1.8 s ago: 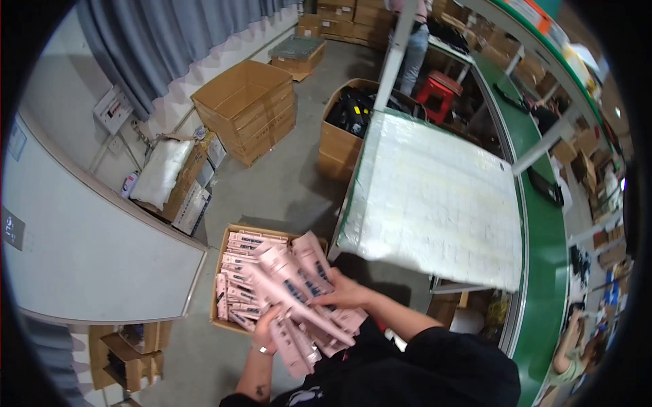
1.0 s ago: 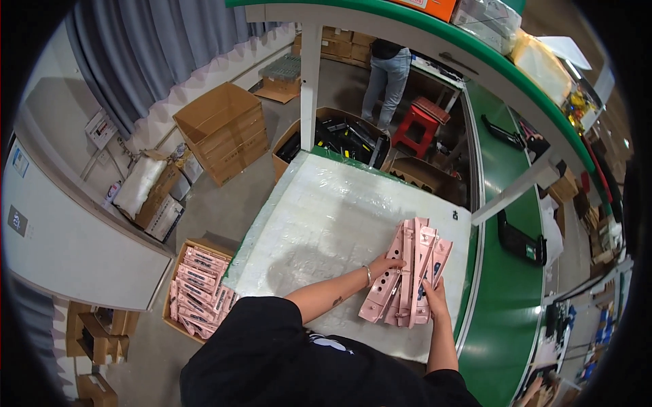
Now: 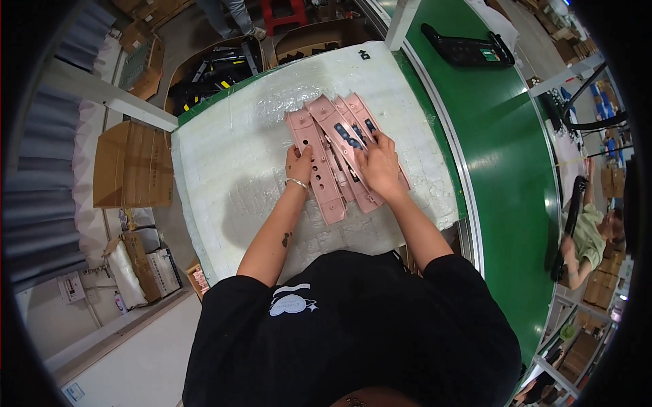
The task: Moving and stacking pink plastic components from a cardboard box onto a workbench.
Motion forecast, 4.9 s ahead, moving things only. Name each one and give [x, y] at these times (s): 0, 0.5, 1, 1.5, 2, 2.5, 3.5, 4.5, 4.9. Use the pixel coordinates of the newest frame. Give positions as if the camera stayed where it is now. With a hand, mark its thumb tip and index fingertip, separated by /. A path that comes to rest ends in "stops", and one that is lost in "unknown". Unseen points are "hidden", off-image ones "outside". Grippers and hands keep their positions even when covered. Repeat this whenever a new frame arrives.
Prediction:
bundle of pink plastic components: [341, 156] [347, 149] [359, 120] [383, 66] [370, 54] [283, 189] hidden hidden hidden
left hand: [310, 146]/[302, 145] [319, 148]/[304, 143] [347, 130]/[324, 122] [361, 77]/[348, 68] [343, 97]/[325, 86] [262, 296]/[260, 294] [252, 295]/[254, 305] [266, 298]/[270, 301] [268, 306]/[269, 308]
right hand: [358, 152]/[369, 146] [363, 147]/[374, 147] [357, 125]/[384, 106] [383, 69]/[400, 55] [376, 79]/[388, 62] [281, 293]/[278, 295] [248, 284]/[249, 284] [229, 307]/[225, 310] [235, 298]/[228, 292]

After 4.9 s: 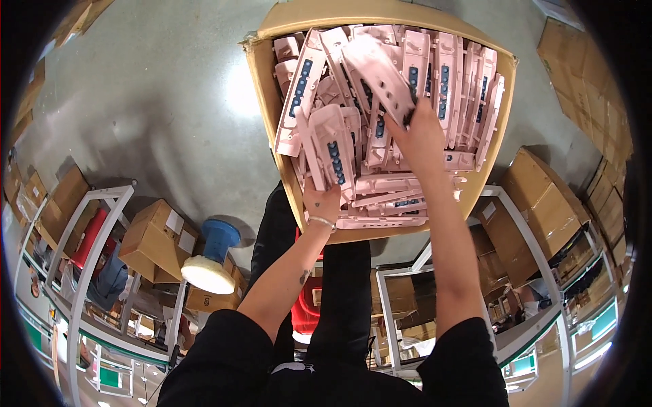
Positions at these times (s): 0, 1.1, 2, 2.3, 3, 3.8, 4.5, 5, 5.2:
bundle of pink plastic components: hidden [404, 95] [403, 98] [404, 99] [411, 103] [403, 98] [410, 97] [418, 103] [416, 103]
pink plastic panel with holes: [381, 79] [410, 109] [404, 107] [404, 102] hidden hidden hidden hidden hidden
left hand: [335, 182]/[323, 171] [377, 121]/[374, 108] [401, 128]/[351, 97] [380, 94]/[358, 101] [417, 118]/[376, 90] [408, 109]/[356, 82] [408, 98]/[375, 78] [406, 97]/[403, 95] [403, 94]/[401, 92]
right hand: [389, 118]/[414, 105] [480, 125]/[492, 121] [428, 97]/[457, 91] [448, 96]/[463, 96] [469, 92]/[460, 87] [434, 98]/[441, 92] [437, 98]/[453, 83] [450, 108]/[455, 88] [446, 107]/[456, 87]

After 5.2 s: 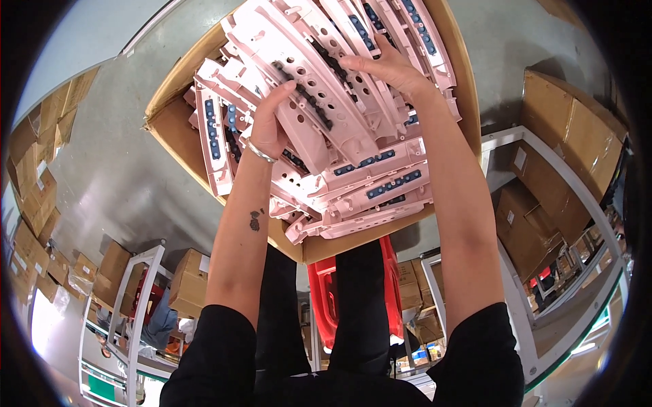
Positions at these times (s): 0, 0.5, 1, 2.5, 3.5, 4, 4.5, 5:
bundle of pink plastic components: [318, 81] [326, 83] [348, 120] [542, 388] [546, 372] [556, 365] outside hidden
left hand: [289, 83]/[296, 81] [279, 84]/[295, 75] [240, 125]/[257, 106] [567, 357]/[562, 351] [570, 314]/[573, 300] [549, 316]/[556, 308] [427, 395]/[430, 384] [269, 203]/[265, 190]
right hand: [343, 67]/[375, 33] [335, 77]/[370, 36] [333, 122]/[367, 73] [551, 361]/[546, 344] [551, 355]/[550, 355] [548, 344]/[549, 348] outside [356, 235]/[355, 225]

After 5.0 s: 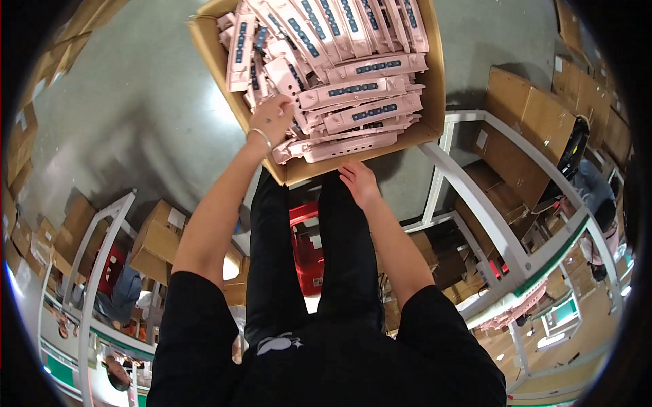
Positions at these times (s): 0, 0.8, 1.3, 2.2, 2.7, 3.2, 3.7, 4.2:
bundle of pink plastic components: [362, 107] [362, 107] [362, 107] [354, 108] [345, 103] [362, 104] [368, 107] [373, 112]
pink plastic panel with holes: [350, 148] [358, 142] [372, 154] [363, 128] [361, 124] [378, 121] [384, 120] [386, 127]
left hand: [293, 108]/[288, 101] [366, 128]/[370, 121] [365, 122]/[359, 113] [371, 55]/[372, 49] [336, 63]/[337, 57] [373, 100]/[360, 65] [382, 103]/[366, 70] [386, 105]/[370, 76]
right hand: [350, 161]/[348, 157] [342, 139]/[349, 147] [372, 155]/[371, 153] [354, 135]/[351, 136] [344, 127]/[354, 134] [371, 128]/[374, 136] [382, 128]/[374, 127] [383, 130]/[382, 126]

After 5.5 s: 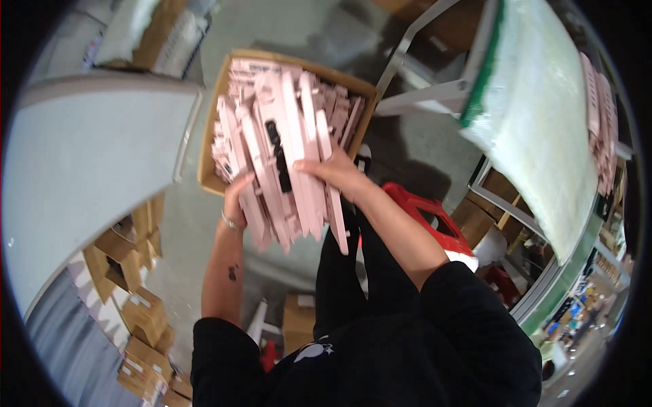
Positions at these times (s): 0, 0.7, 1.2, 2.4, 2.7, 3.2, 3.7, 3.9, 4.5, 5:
bundle of pink plastic components: [285, 163] [585, 88] [569, 63] [563, 58] stops
bundle of pink plastic components: hidden hidden hidden hidden [280, 184] [283, 173] [271, 175] [274, 175] [276, 169] [249, 162]

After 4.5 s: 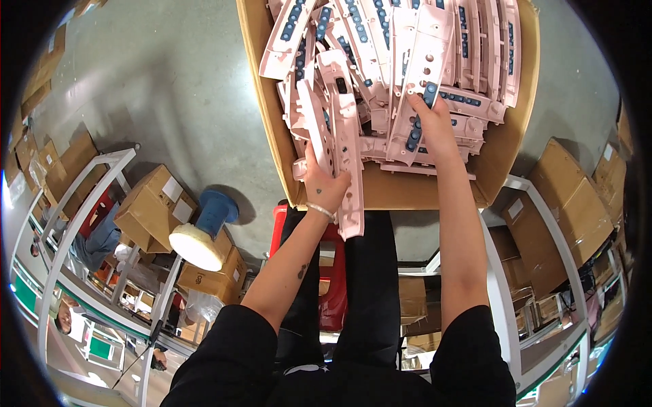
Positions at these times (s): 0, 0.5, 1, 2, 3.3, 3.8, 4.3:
bundle of pink plastic components: [372, 112] [346, 32] [359, 27] [357, 40] outside [500, 405] [515, 368]
left hand: [342, 171]/[315, 141] [300, 24]/[285, 11] [344, 27]/[308, 14] [332, 26]/[347, 27] outside [514, 387]/[513, 382] [524, 352]/[542, 345]
right hand: [410, 94]/[407, 91] [388, 28]/[396, 24] [385, 25]/[412, 6] [374, 32]/[382, 24] outside [499, 403]/[501, 390] [498, 380]/[500, 375]

